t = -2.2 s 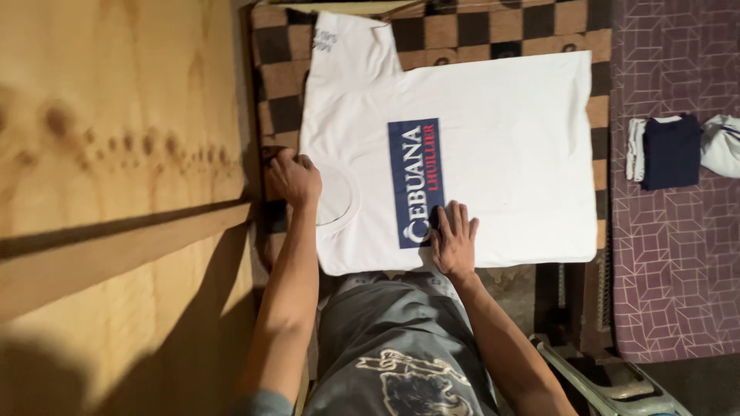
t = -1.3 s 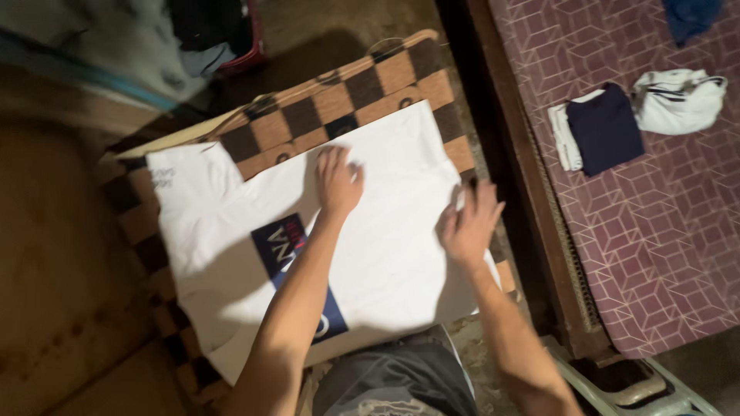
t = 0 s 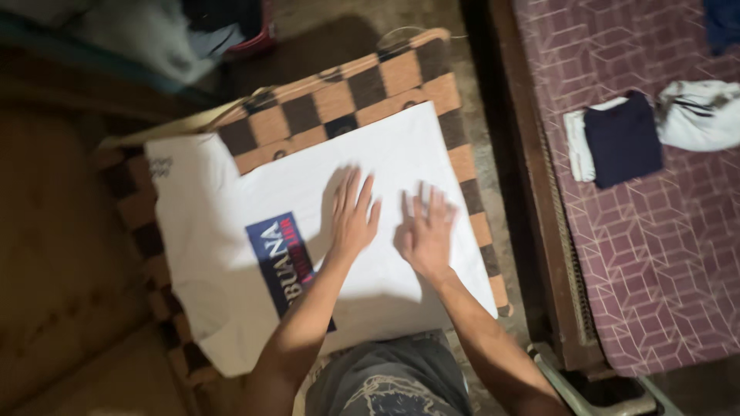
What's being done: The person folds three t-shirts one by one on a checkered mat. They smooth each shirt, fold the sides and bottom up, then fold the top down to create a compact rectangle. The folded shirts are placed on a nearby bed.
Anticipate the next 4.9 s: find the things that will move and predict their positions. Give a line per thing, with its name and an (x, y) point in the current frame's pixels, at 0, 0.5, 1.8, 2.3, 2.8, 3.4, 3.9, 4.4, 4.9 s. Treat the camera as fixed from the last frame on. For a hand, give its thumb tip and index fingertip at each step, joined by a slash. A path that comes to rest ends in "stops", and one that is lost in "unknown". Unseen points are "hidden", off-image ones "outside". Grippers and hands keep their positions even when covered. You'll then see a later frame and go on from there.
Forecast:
white Cebuana Lhuillier t-shirt: (320, 245) (320, 245) (329, 228) (310, 249) (307, 249) (312, 257) (313, 260) (310, 263) (301, 270)
left hand: (378, 204)/(369, 176) (284, 358)/(254, 345) (274, 392)/(281, 376) (195, 357)/(208, 341) (173, 319)/(185, 305) (199, 347)/(185, 342) (215, 364)/(209, 363) (222, 361)/(215, 361) (295, 345)/(284, 328)
right hand: (409, 232)/(416, 196) (413, 277)/(423, 251) (480, 300)/(479, 302) (465, 275)/(462, 286) (441, 253)/(429, 262) (400, 308)/(404, 284) (338, 328)/(338, 304) (335, 335)/(335, 310) (355, 316)/(354, 292)

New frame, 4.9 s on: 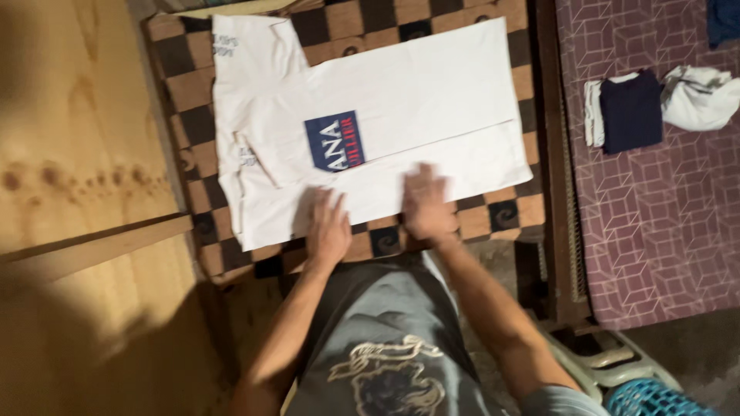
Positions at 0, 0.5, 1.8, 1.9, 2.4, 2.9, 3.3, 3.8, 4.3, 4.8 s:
white Cebuana Lhuillier t-shirt: (370, 133) (370, 133) (363, 141) (362, 137) (373, 128) (371, 130) (360, 134) (366, 136) (374, 127) (353, 142)
left hand: (348, 215)/(342, 193) (384, 212)/(370, 163) (264, 238)/(261, 238) (256, 221)/(255, 220) (262, 139)/(263, 131) (247, 139)/(262, 143) (276, 241)/(264, 229) (270, 232)/(263, 228) (260, 193)/(255, 193) (253, 246)/(255, 251)
right hand: (410, 195)/(410, 172) (509, 145)/(533, 121) (374, 218)/(370, 194) (364, 197)/(368, 181) (315, 175)/(307, 166) (337, 155)/(335, 154) (338, 213)/(347, 200) (336, 221)/(345, 219) (348, 201)/(346, 188) (493, 192)/(484, 198)

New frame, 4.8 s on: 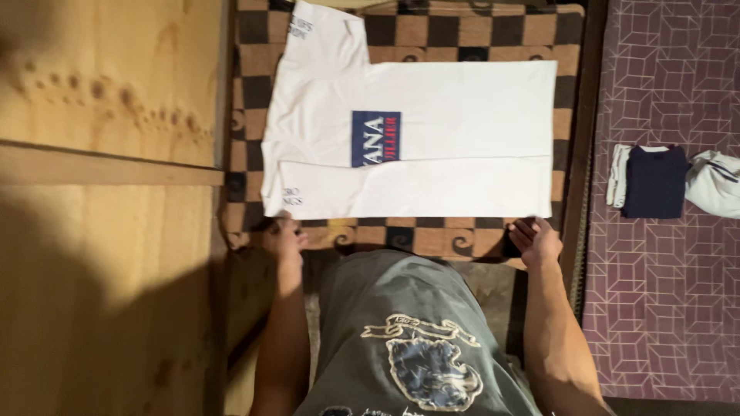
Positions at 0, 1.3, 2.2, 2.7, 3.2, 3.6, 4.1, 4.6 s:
white Cebuana Lhuillier t-shirt: (407, 139) (399, 155) (396, 164) (406, 167) (429, 163) (426, 159) (430, 167) (438, 167)
left hand: (291, 215)/(290, 221) (386, 74)/(394, 54) (356, 167)/(357, 159) (364, 156)/(359, 145) (356, 103)/(339, 97) (300, 179)/(298, 174) (286, 122)/(284, 128) (315, 154)/(307, 158)
right hand: (534, 213)/(524, 217) (520, 83)/(523, 58) (530, 167)/(530, 162) (520, 186)/(524, 172) (418, 187)/(421, 164) (418, 179)/(418, 163) (423, 184)/(423, 170) (372, 147)/(379, 143)

